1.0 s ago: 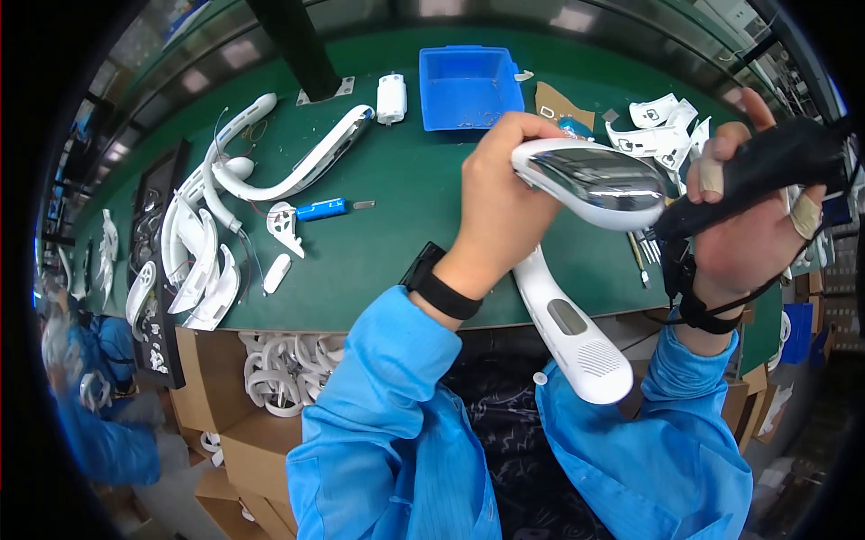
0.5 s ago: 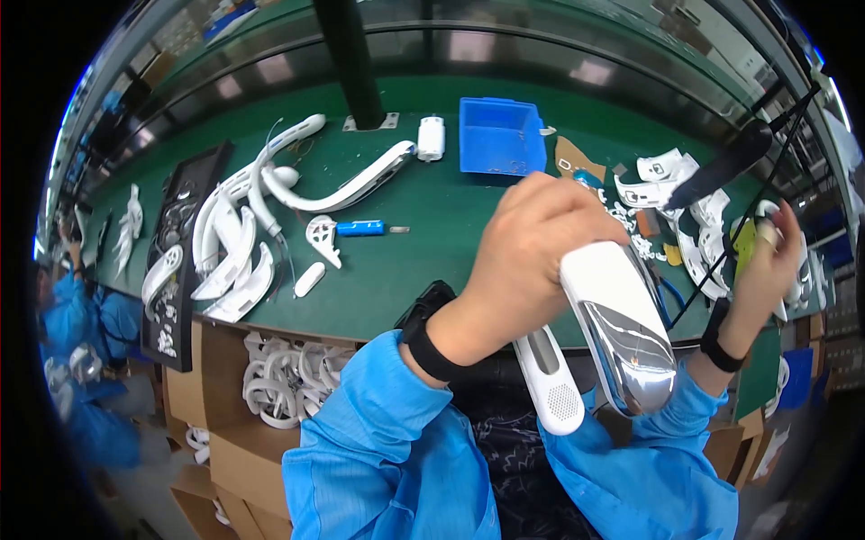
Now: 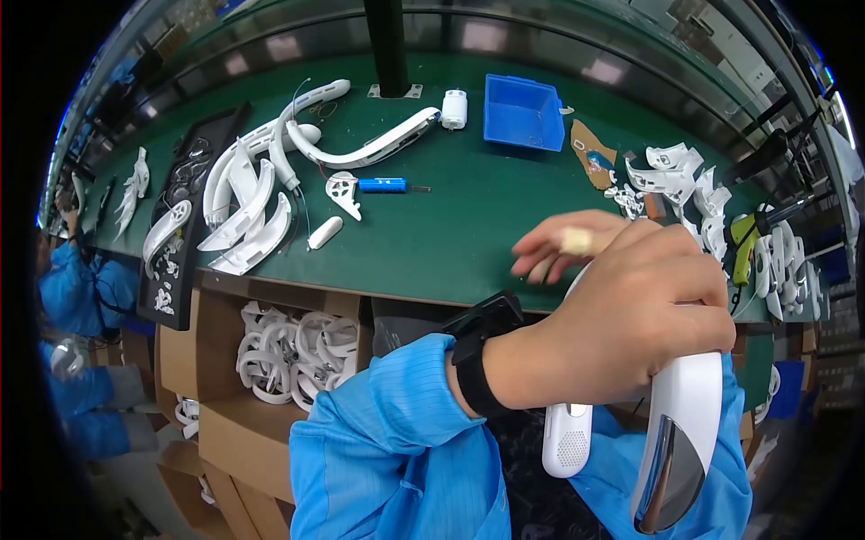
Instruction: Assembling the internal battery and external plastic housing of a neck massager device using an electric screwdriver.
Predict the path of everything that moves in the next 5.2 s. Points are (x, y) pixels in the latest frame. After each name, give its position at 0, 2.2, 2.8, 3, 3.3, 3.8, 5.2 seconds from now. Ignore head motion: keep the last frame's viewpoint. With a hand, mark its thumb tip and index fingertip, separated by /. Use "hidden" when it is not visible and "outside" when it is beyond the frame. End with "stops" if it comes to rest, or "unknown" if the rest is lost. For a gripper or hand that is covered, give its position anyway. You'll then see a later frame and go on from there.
white U-shaped neck massager with chrome ends: (683, 385) (532, 229) stops
black corded electric screwdriver: (757, 158) (723, 150) (676, 152) (667, 157) (649, 178) (611, 193) (684, 137)
left hand: (703, 362)/(712, 350) (562, 164)/(554, 155) (572, 172)/(548, 146) (573, 168)/(547, 145) (577, 165)/(552, 145) (567, 163)/(556, 144) (557, 184)/(553, 159)
right hand: (576, 185)/(545, 181) (728, 146)/(732, 125) (763, 162)/(663, 81) (759, 171)/(646, 83) (743, 225)/(631, 105) (665, 266)/(600, 169) (759, 151)/(688, 100)

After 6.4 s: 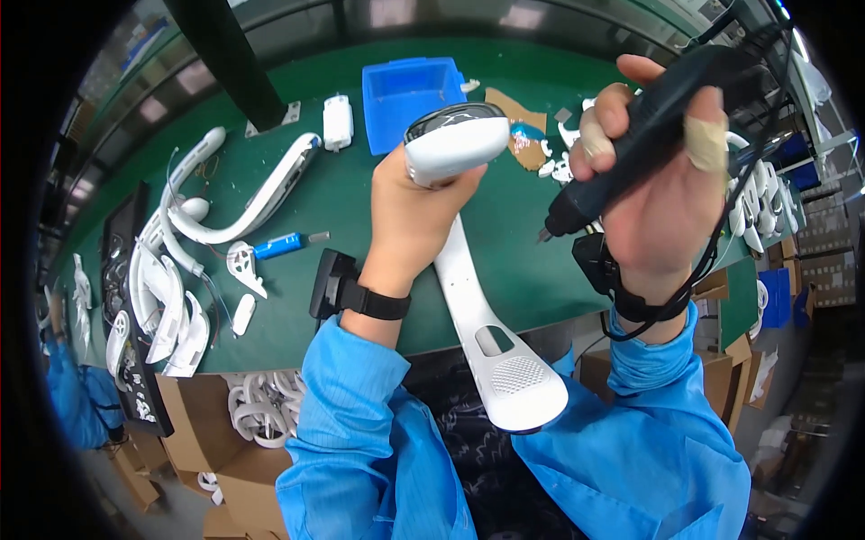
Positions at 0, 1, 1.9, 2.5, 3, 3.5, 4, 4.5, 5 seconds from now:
white U-shaped neck massager with chrome ends: (456, 256) (456, 272) (462, 273) (456, 288) (424, 218) (454, 252) (457, 255) (448, 263) (477, 268)
black corded electric screwdriver: (649, 132) (544, 266) (613, 221) (684, 134) (701, 148) (698, 108) stops
thin metal tweezers: hidden hidden hidden hidden (615, 230) (615, 230) (597, 222) (621, 201) (233, 506)
left hand: (478, 163)/(475, 150) (486, 171)/(479, 152) (494, 172)/(480, 157) (505, 201)/(487, 186) (436, 126)/(425, 111) (467, 173)/(452, 164) (472, 182)/(457, 172) (471, 181)/(464, 171) (536, 98)/(517, 60)
right hand: (733, 109)/(628, 59) (594, 355)/(496, 253) (727, 253)/(601, 171) (760, 132)/(683, 74) (713, 117)/(685, 96) (620, 222)/(619, 213) (607, 228)/(604, 214) (642, 220)/(638, 204) (371, 458)/(270, 477)

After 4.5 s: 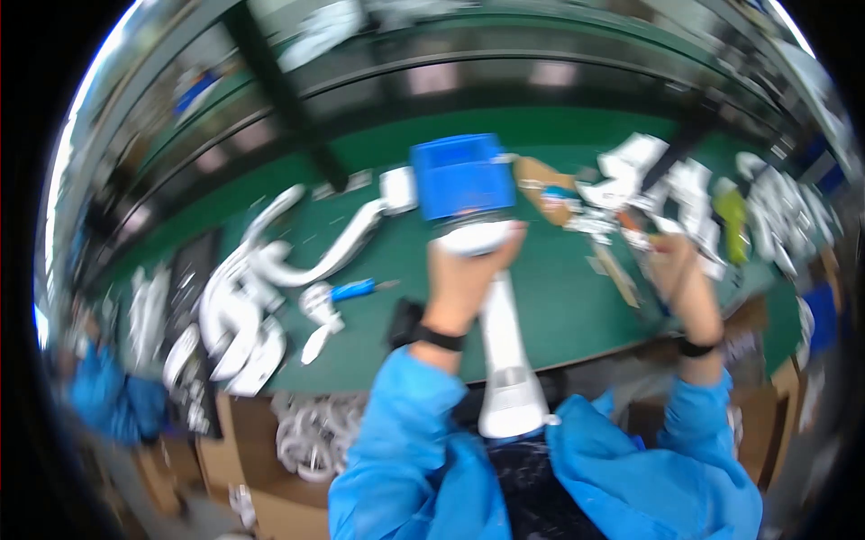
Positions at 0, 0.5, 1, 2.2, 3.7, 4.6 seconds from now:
white U-shaped neck massager with chrome ends: (497, 304) (524, 312) (501, 215) (487, 296) (499, 296) (502, 295)
thin metal tweezers: (642, 243) (297, 451) hidden hidden (624, 256) (624, 256)
left hand: (514, 236)/(509, 228) (563, 161)/(545, 129) (470, 200)/(455, 192) (504, 230)/(499, 221) (505, 229)/(496, 223) (520, 234)/(510, 214)
right hand: (665, 258)/(661, 245) (431, 402)/(364, 397) (305, 505)/(273, 501) (430, 521)/(399, 505) (562, 363)/(554, 321) (552, 383)/(542, 344)

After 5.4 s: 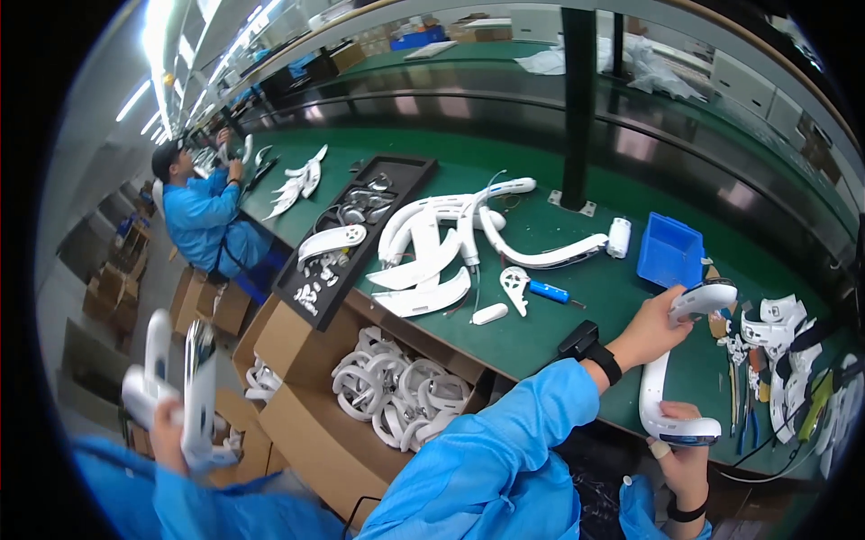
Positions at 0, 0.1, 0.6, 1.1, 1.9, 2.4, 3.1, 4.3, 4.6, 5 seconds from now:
white U-shaped neck massager with chrome ends: (654, 371) (650, 377) (651, 370) (657, 378) (672, 375) (693, 381) (631, 413) stops
left hand: (688, 328)/(693, 305) (685, 326)/(689, 303) (681, 319)/(685, 297) (687, 336)/(693, 312) (674, 270)/(705, 279) (668, 298)/(700, 319) (640, 386)/(642, 327) (640, 393)/(643, 337) stops
right hand: (650, 443)/(669, 412) (643, 446)/(662, 414) (638, 448)/(660, 413) (636, 446)/(654, 423) (784, 407)/(761, 380) (786, 415)/(779, 380) (723, 394)/(707, 380) (723, 405)/(706, 387) stops

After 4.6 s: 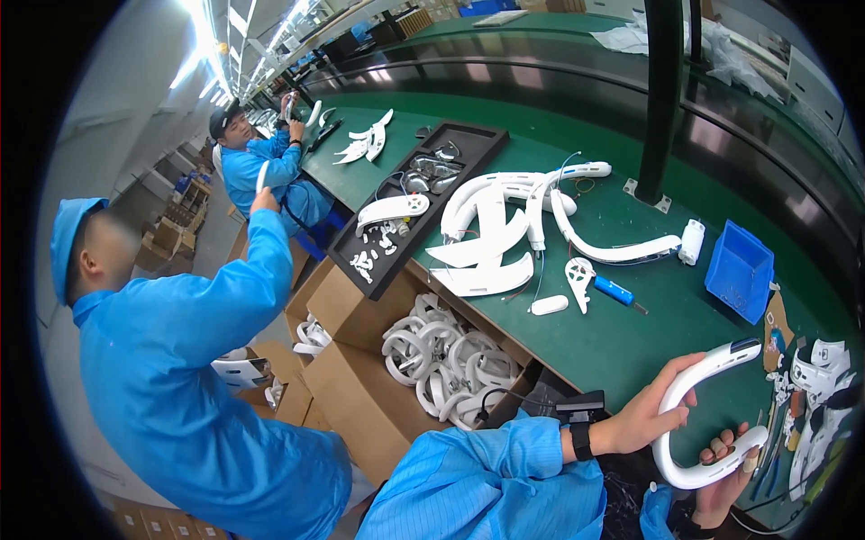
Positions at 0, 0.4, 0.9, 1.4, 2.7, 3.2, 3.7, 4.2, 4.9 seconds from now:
white U-shaped neck massager with chrome ends: (664, 435) (663, 433) (664, 434) (644, 426) (655, 397) (655, 324) (659, 326) (667, 319) (681, 371)
left hand: (684, 414)/(700, 355) (684, 413)/(700, 353) (682, 411)/(699, 350) (675, 397)/(682, 335) (693, 372)/(721, 310) (674, 350)/(685, 322) (673, 374)/(693, 339) (682, 340)/(691, 310) (664, 269)/(700, 312)
right hand: (755, 445)/(745, 420) (756, 443)/(745, 420) (755, 440)/(745, 418) (755, 453)/(746, 427) (726, 469)/(750, 440) (722, 462)/(746, 430) (710, 469)/(735, 435) (722, 459)/(738, 429) (784, 441)/(739, 429)

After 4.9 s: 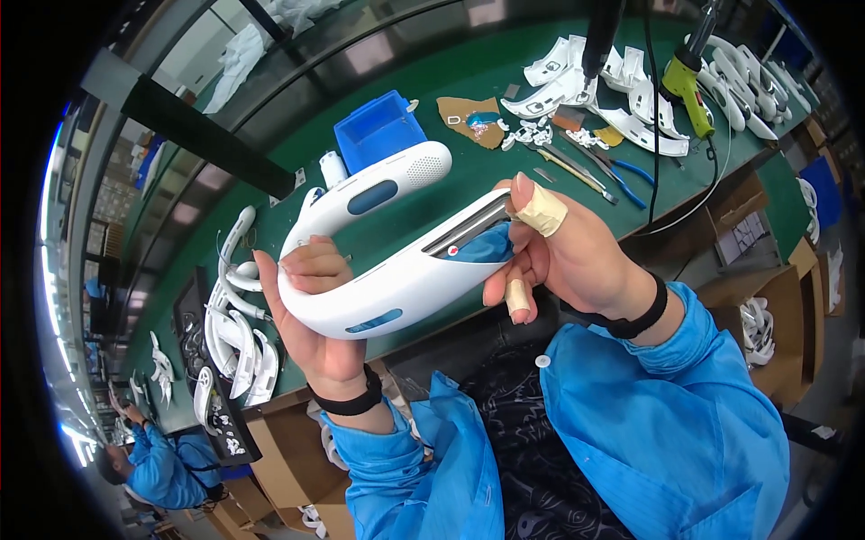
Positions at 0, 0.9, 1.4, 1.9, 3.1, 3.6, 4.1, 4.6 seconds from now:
white U-shaped neck massager with chrome ends: (318, 297) (301, 242) (297, 234) (312, 287) (274, 251) (300, 281) (342, 189) (387, 345)
left hand: (255, 258)/(303, 240) (280, 286)/(303, 278) (261, 268)/(274, 272) (255, 242)/(288, 245) (355, 208)/(346, 176) (355, 332)/(384, 175) (228, 338)/(205, 304) (349, 292)/(367, 279)
right hand: (522, 170)/(474, 230) (465, 364)/(460, 310) (463, 375)/(457, 332) (472, 359)/(452, 291) (493, 320)/(469, 240) (493, 355)/(476, 279) (546, 262)/(504, 239) (483, 316)/(458, 325)

